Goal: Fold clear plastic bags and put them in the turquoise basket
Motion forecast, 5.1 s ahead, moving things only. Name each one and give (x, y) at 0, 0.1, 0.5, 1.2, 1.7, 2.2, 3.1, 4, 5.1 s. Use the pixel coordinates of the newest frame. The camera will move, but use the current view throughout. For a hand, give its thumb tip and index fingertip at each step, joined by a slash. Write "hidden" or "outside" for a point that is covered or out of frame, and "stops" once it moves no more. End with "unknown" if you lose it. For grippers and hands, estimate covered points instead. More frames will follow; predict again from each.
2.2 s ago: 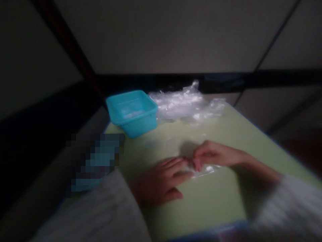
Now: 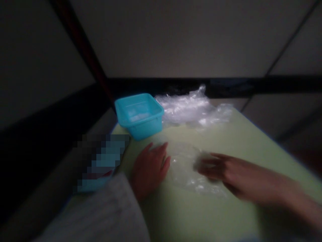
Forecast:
clear plastic bag: (185, 167) (185, 168) (182, 170) (185, 174) (186, 175) (193, 176) (186, 173) stops
left hand: (168, 157)/(170, 146) (169, 158)/(171, 147) (199, 224)/(210, 192) (199, 233)/(214, 208) outside/(210, 212) (173, 163)/(178, 155) (170, 160)/(176, 150) (168, 148)/(179, 152) (166, 144)/(179, 154)
right hand: (227, 178)/(196, 175) (227, 175)/(197, 172) (212, 156)/(194, 149) (202, 159)/(189, 148) (199, 155)/(189, 146) (208, 150)/(197, 147) (199, 173)/(186, 149) (205, 147)/(190, 150) (207, 230)/(205, 224)

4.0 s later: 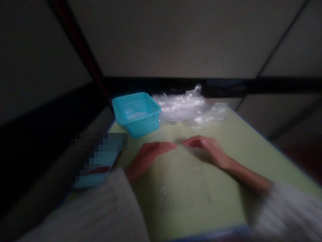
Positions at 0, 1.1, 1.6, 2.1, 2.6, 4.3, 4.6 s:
clear plastic bag: (183, 168) (183, 168) (182, 166) (180, 161) (181, 157) (177, 146) (178, 146)
left hand: (165, 145)/(175, 149) (163, 141)/(175, 151) (163, 146)/(177, 155) (171, 156)/(182, 161) (177, 185)/(186, 165) (172, 156)/(176, 153) (162, 149)/(168, 148)
right hand: (200, 143)/(186, 146) (201, 220)/(200, 215) (207, 209)/(209, 217) (209, 191)/(213, 191) (210, 186)/(214, 185) (195, 147)/(193, 141) (198, 146)/(198, 138)

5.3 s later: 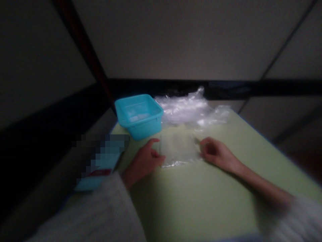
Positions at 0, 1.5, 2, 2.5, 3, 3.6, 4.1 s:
clear plastic bag: (181, 149) (181, 151) (182, 151) (181, 152) (181, 152) (181, 151) (191, 167)
left hand: (165, 157)/(161, 143) (178, 181)/(182, 153) (181, 187)/(182, 157) (176, 176)/(178, 152) (175, 174)/(178, 154) (169, 165)/(176, 153) (177, 165)/(180, 177)
right hand: (201, 155)/(201, 148) (192, 174)/(186, 148) (192, 180)/(185, 151) (197, 176)/(187, 153) (206, 162)/(204, 163) (206, 155)/(197, 152) (212, 148)/(212, 151)

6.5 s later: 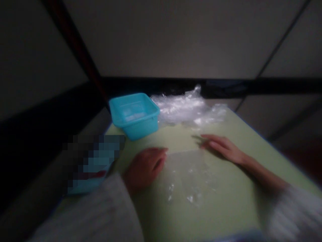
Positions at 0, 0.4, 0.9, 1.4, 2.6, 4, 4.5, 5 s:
clear plastic bag: (188, 176) (172, 176) (173, 180) (174, 179) (179, 172) (179, 170) (181, 161) (181, 161)
left hand: (164, 159)/(169, 152) (158, 152)/(161, 139) (162, 155)/(166, 144) (162, 155)/(166, 143) (162, 155)/(167, 146) (158, 152)/(161, 143) (159, 154)/(164, 146) (161, 156)/(166, 151)
right hand: (210, 144)/(200, 137) (206, 159)/(195, 158) (203, 160)/(195, 161) (187, 162)/(178, 141) (187, 157)/(183, 137) (187, 160)/(182, 138) (191, 158)/(183, 146) (190, 159)/(182, 148)

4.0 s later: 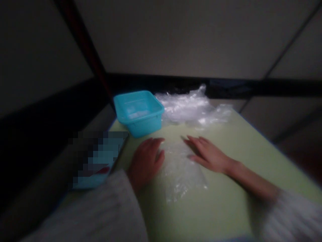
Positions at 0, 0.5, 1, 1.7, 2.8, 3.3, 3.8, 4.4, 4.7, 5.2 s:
clear plastic bag: (182, 169) (185, 160) (184, 160) stops
left hand: (162, 150)/(165, 142) (163, 152)/(167, 145) (164, 154)/(169, 149) (164, 153)/(168, 149) (170, 155)/(171, 158) (168, 152)/(171, 156) (165, 150)/(165, 154) (165, 152)/(166, 157) stops
right hand: (190, 160)/(186, 137) (195, 157)/(187, 145) (194, 159)/(185, 147) (196, 155)/(188, 146) (214, 185)/(217, 191) (209, 174)/(199, 163) (211, 187)/(210, 183) (209, 185)/(208, 188) (210, 180)/(207, 183) (207, 169)/(198, 167)

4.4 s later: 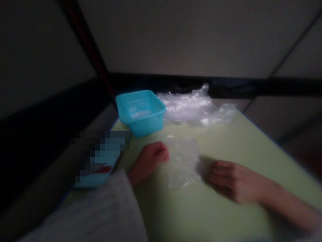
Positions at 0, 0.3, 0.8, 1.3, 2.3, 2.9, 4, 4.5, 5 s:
clear plastic bag: (185, 162) (184, 162) (183, 161) (182, 159) (180, 147) (178, 145) (179, 145) (177, 154) (176, 151)
left hand: (166, 152)/(167, 157) (166, 153)/(167, 157) (166, 153)/(167, 157) (163, 149)/(164, 153) (161, 148)/(162, 153) (162, 148)/(161, 143) (163, 153)/(161, 140) (157, 147)/(160, 139) (184, 189)/(192, 158)
right hand: (211, 187)/(210, 190) (212, 182)/(209, 185) (209, 171)/(200, 168) (206, 164)/(199, 162) (199, 149)/(204, 153) (196, 144)/(197, 132) (201, 144)/(198, 138) (199, 175)/(193, 173) (205, 172)/(196, 162)

